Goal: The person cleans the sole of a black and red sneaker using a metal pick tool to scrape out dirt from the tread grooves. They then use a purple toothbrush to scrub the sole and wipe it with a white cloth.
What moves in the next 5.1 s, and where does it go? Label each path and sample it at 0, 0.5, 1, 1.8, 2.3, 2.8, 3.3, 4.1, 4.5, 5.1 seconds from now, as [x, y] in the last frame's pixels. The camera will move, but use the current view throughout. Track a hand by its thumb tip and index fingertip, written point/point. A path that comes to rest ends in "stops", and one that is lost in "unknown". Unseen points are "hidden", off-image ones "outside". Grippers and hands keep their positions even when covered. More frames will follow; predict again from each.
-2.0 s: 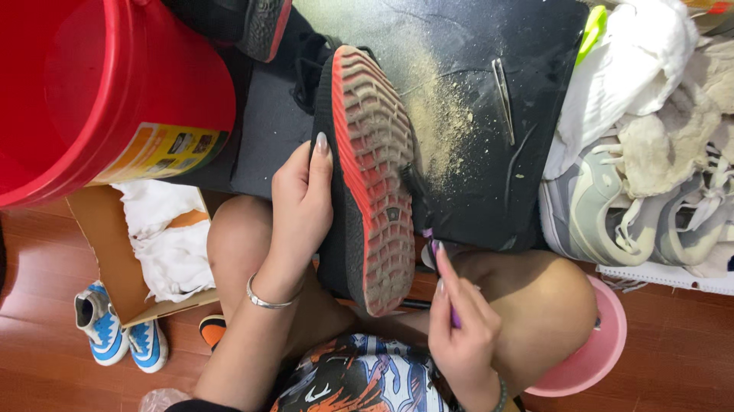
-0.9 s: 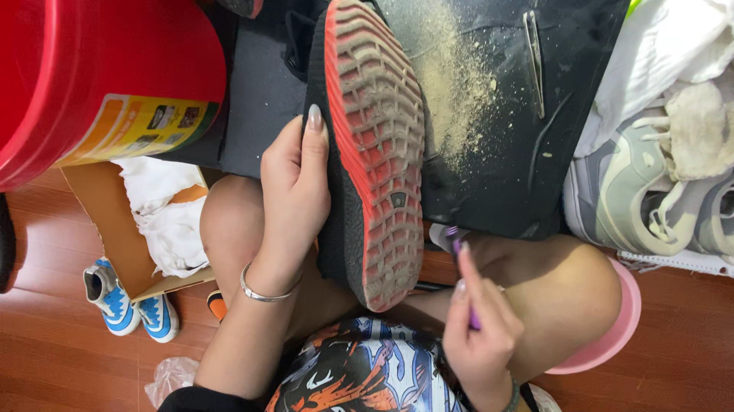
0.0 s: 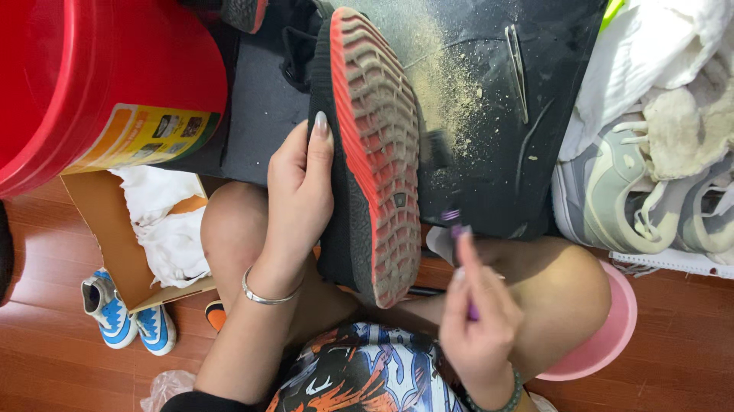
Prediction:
black sneaker with red sole: [367, 160] [365, 161] [363, 157] [364, 160] [444, 148] [419, 131] [366, 141] [288, 161] [282, 165] [287, 169]
purple and black toothbrush: [455, 229] [446, 234] [449, 238] [440, 211] [494, 191] [427, 227] [508, 189] [425, 229] [439, 193] [519, 177]
left hand: [323, 123]/[335, 143] [328, 122]/[335, 147] [330, 119]/[331, 150] [336, 118]/[326, 157] [445, 95]/[402, 117] [398, 83]/[380, 93] [346, 56]/[319, 91] [224, 117]/[259, 103] [219, 125]/[254, 116] [227, 129]/[261, 119]
right hand: [458, 268]/[461, 230] [459, 274]/[459, 239] [460, 270]/[456, 236] [456, 255]/[461, 219] [470, 246]/[499, 191] [441, 234]/[462, 180] [488, 239]/[514, 190] [459, 266]/[438, 219] [475, 234]/[453, 186] [549, 215]/[523, 170]

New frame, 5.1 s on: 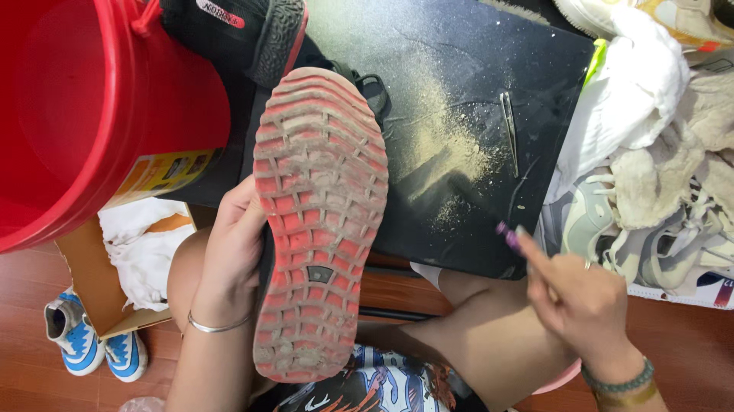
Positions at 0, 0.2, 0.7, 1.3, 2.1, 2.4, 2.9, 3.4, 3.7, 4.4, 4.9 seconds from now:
black sneaker with red sole: [317, 223] [324, 226] [315, 225] [303, 224] [317, 221] [330, 231] [368, 230] [376, 200] [374, 198] [380, 201] [382, 203]
purple and black toothbrush: [510, 238] [465, 260] [512, 229] [439, 259] [419, 219] [431, 187] [481, 162] [497, 159] [509, 160] [557, 88] [518, 109]
metal tweezers: [509, 134] [509, 134] [509, 134] [509, 134] [509, 134] [509, 134] [509, 134] [509, 134] [509, 134] [509, 134] [515, 118]
left hand: [269, 188]/[296, 179] [275, 188]/[302, 180] [276, 190]/[298, 173] [266, 191]/[283, 176] [262, 191]/[291, 174] [279, 201]/[305, 186] [328, 183]/[350, 201] [353, 145]/[340, 152] [355, 146]/[342, 151] [344, 156]/[334, 165] [341, 157]/[333, 163]
right hand: [534, 271]/[515, 235] [505, 289]/[480, 253] [537, 268]/[521, 233] [480, 297]/[458, 255] [451, 248]/[439, 212] [457, 219]/[450, 180] [498, 199]/[496, 155] [512, 187]/[515, 147] [530, 185]/[523, 155] [549, 115]/[566, 94] [511, 138]/[542, 139]

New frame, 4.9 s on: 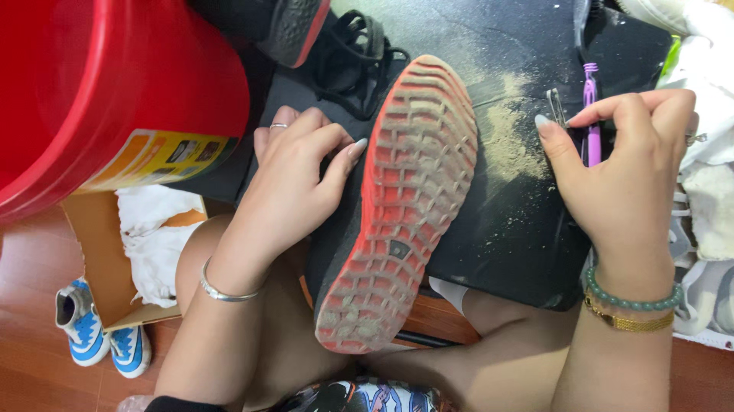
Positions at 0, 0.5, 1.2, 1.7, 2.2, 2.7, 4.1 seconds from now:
black sneaker with red sole: [396, 206] [381, 223] [402, 193] [405, 187] stops
metal tweezers: [559, 120] [575, 139] [470, 251] [456, 225] [459, 223] [470, 209] [448, 201]
left hand: [354, 150]/[345, 156] [303, 401]/[290, 207] [384, 306]/[335, 241] [375, 286]/[343, 249] [377, 287]/[343, 253] [383, 292]/[345, 255] [378, 282]/[345, 252]
right hand: [553, 142]/[592, 145] [593, 140]/[610, 143] [469, 239]/[471, 221] [457, 229]/[462, 220] [463, 230]/[469, 222] [472, 216]/[477, 207] [458, 206]/[460, 207]

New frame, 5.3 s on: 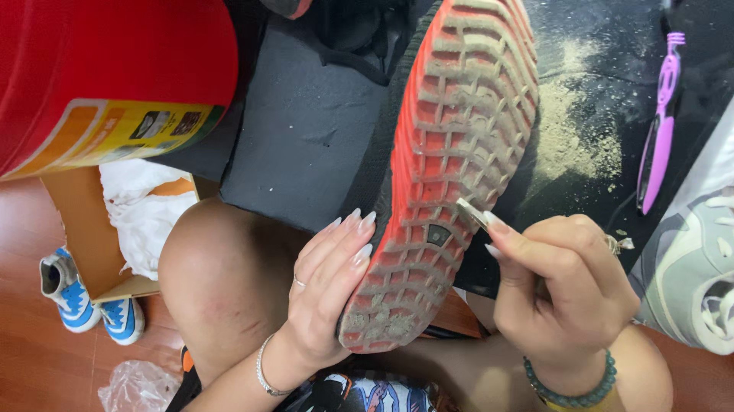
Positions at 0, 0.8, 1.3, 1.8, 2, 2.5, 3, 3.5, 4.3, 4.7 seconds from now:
black sneaker with red sole: [442, 174] [443, 171] [445, 175] [444, 169] [441, 163] [436, 110] [441, 102] [440, 106] [440, 112] [440, 117]
metal tweezers: [499, 232] [497, 251] [500, 252] [509, 256] [521, 256] [574, 262] [561, 238] [559, 236] [573, 244] [556, 262]
left hand: [392, 284]/[359, 257] [389, 286]/[371, 263] [391, 292]/[374, 266] [402, 289]/[366, 250] [409, 297]/[368, 252] [421, 258]/[384, 205] [413, 250]/[402, 190] [409, 251]/[407, 196] [398, 257]/[409, 195] [409, 258]/[414, 196]
right hand: [499, 221]/[507, 225] [499, 245]/[501, 246] [496, 246]/[502, 248] [502, 242]/[511, 251] [520, 253]/[537, 254] [548, 253]/[561, 246] [552, 225]/[536, 219] [538, 224]/[531, 215] [551, 229]/[534, 219] [535, 252]/[532, 231]

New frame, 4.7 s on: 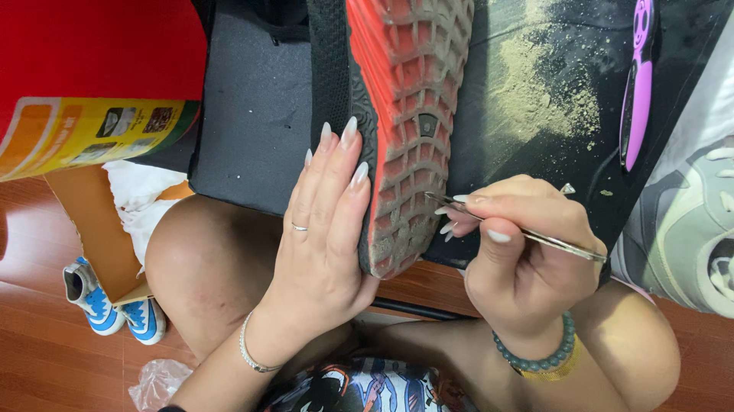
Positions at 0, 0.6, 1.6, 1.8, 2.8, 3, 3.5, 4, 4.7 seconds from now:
black sneaker with red sole: [392, 89] [392, 88] [401, 85] [403, 83] [407, 88] [405, 90] [408, 91] stops
metal tweezers: [516, 228] [531, 231] [556, 253] [557, 240] [557, 243] [556, 242] [558, 240] [555, 236] [549, 232]
left hand: [385, 241]/[364, 172] [390, 231]/[364, 171] [418, 235]/[392, 170] [440, 240]/[396, 170] [452, 231]/[398, 171] [443, 232]/[401, 174] [451, 230]/[400, 172] [452, 229]/[397, 174] [445, 225]/[395, 167]
right hand: [489, 218]/[493, 198] [511, 224]/[509, 208] [554, 231]/[540, 228] [550, 217]/[531, 224] [558, 224]/[545, 221] [559, 229]/[540, 220] [561, 233]/[536, 216] [558, 230]/[530, 224] [553, 227]/[526, 216]

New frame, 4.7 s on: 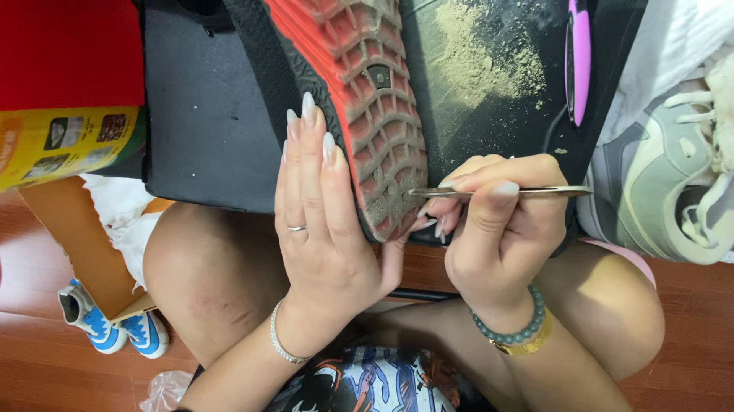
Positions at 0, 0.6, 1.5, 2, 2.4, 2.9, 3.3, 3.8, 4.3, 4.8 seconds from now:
black sneaker with red sole: [338, 63] [339, 68] [341, 68] [337, 64] [338, 67] [347, 77] stops
metal tweezers: [501, 192] [501, 194] [501, 198] [496, 201] [501, 193] [503, 189] [509, 176] [506, 187] [506, 189] [509, 224]
right hand: [500, 186]/[481, 180] [496, 188]/[479, 180] [490, 194]/[473, 181] [482, 199]/[470, 181] [483, 196]/[472, 180] [485, 192]/[474, 178] [504, 168]/[483, 176] [495, 181]/[476, 179] [502, 178]/[483, 179] [501, 220]/[485, 198]

